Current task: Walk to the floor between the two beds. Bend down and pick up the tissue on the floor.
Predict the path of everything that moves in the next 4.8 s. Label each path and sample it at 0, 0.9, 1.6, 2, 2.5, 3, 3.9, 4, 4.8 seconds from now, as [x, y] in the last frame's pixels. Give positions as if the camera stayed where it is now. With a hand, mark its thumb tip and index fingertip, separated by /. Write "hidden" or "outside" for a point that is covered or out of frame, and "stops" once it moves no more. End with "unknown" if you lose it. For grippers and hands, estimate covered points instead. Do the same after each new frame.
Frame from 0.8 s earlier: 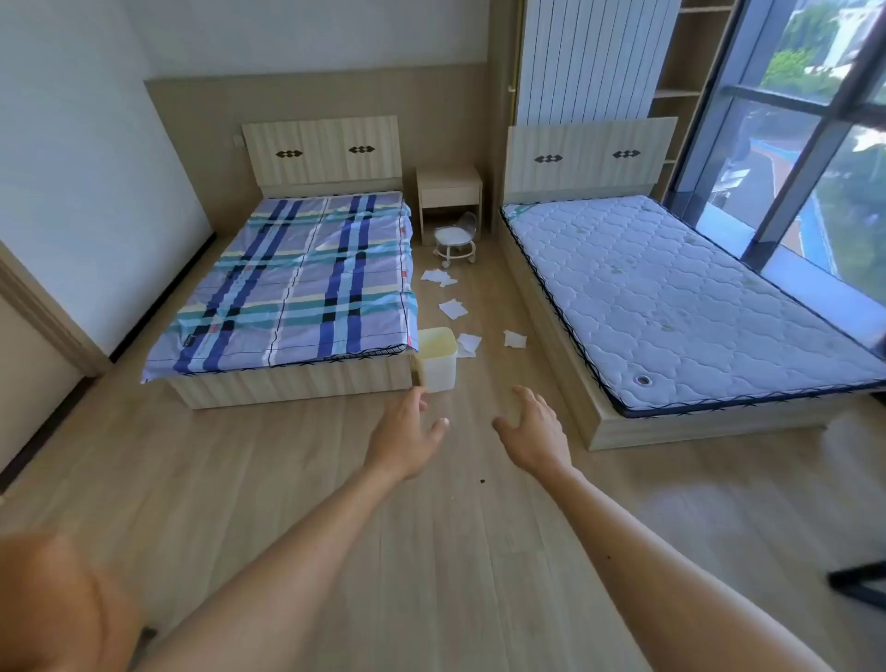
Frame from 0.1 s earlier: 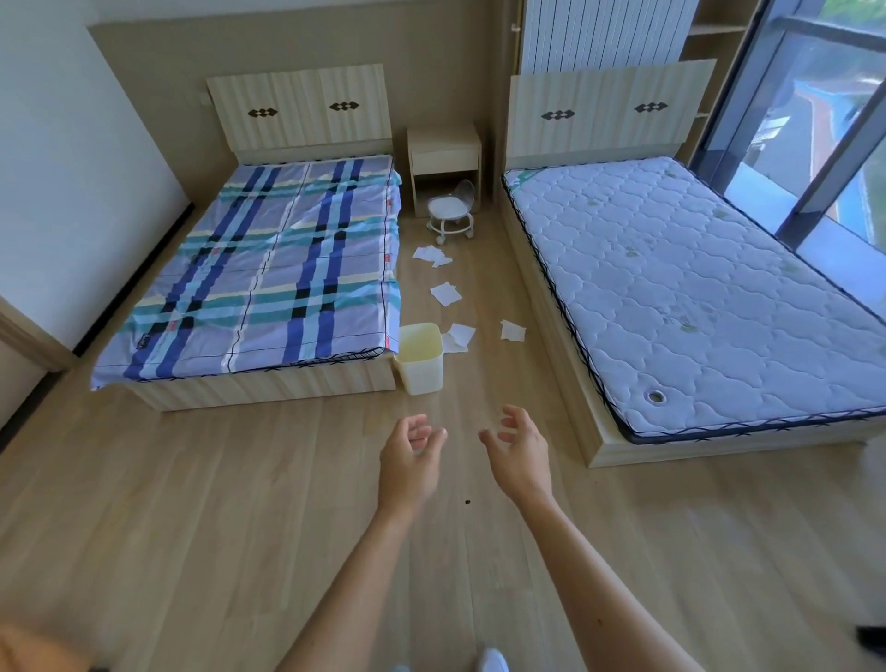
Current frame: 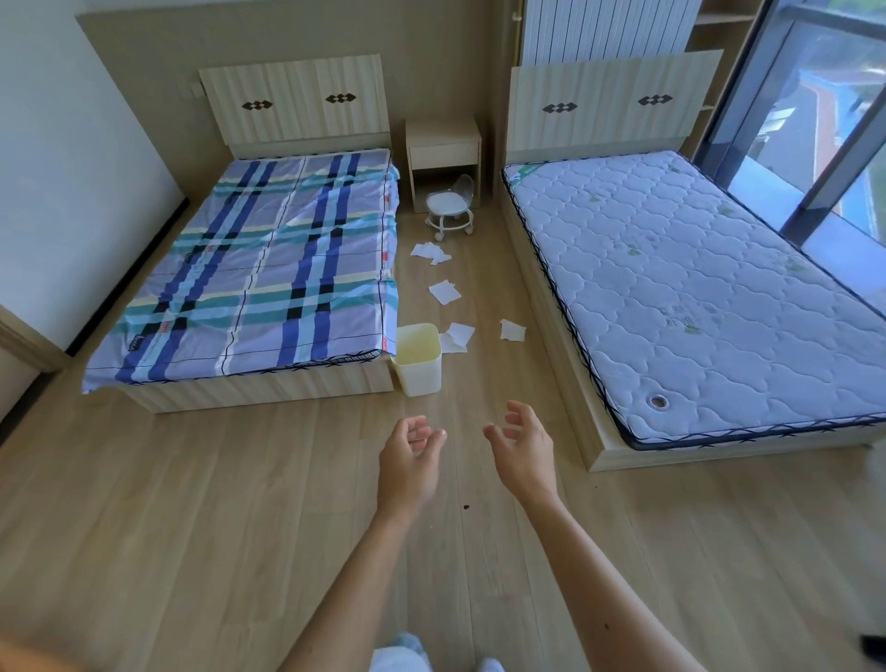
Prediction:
overlapping white tissues: [455, 337] [455, 337] [455, 337] [455, 337] [455, 337] [455, 337] [458, 293] [456, 281] [448, 288]
small white tissue: [512, 331] [512, 331] [512, 331] [512, 331] [512, 331] [512, 331] [494, 297] [489, 282] [441, 255]
left hand: [442, 429]/[430, 420] [470, 244]/[466, 247] [469, 210]/[460, 214] [464, 227]/[456, 233] [466, 290]/[457, 294] [467, 337]/[459, 339] [464, 295]/[458, 296] [459, 283]/[455, 284] [442, 291]/[442, 283]
right hand: [487, 424]/[507, 404] [492, 245]/[504, 241] [484, 202]/[489, 201] [478, 216]/[483, 216] [482, 277]/[485, 276] [501, 323]/[500, 323] [492, 294]/[495, 296] [487, 279]/[490, 282] [447, 247]/[444, 247]

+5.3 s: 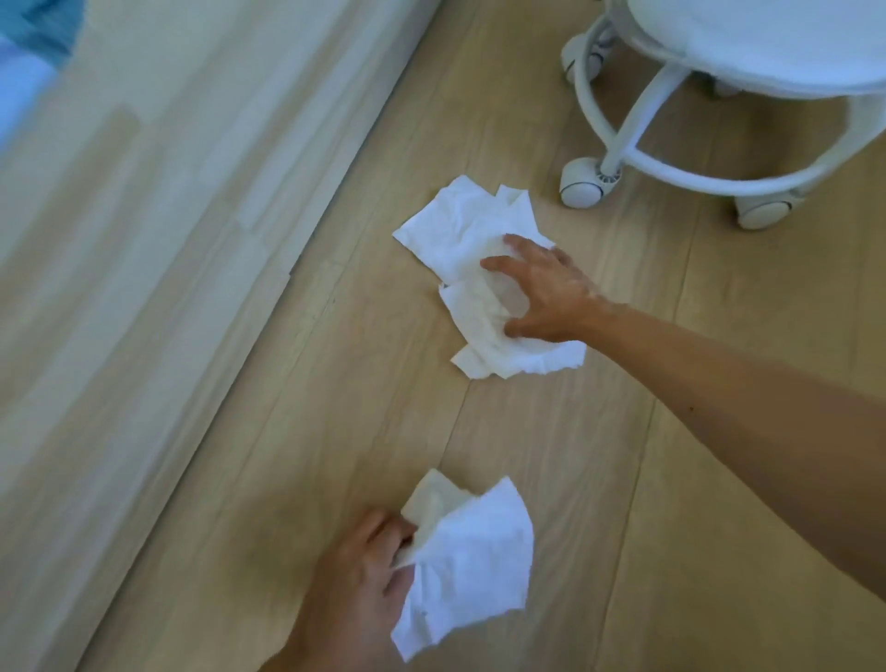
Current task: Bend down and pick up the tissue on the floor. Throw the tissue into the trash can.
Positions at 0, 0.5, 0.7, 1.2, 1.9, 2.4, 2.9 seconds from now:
overlapping white tissues: [464, 561] [471, 274] [447, 241] [328, 5] hidden hidden hidden
crumpled white tissues: [464, 233] [510, 349] [491, 324] [492, 389] hidden hidden hidden
left hand: [406, 563]/[415, 540] [423, 287]/[417, 280] [433, 277]/[434, 242] [409, 185]/[392, 154] unknown
right hand: [503, 330]/[487, 259] [500, 298]/[506, 298] [487, 270]/[488, 281] unknown

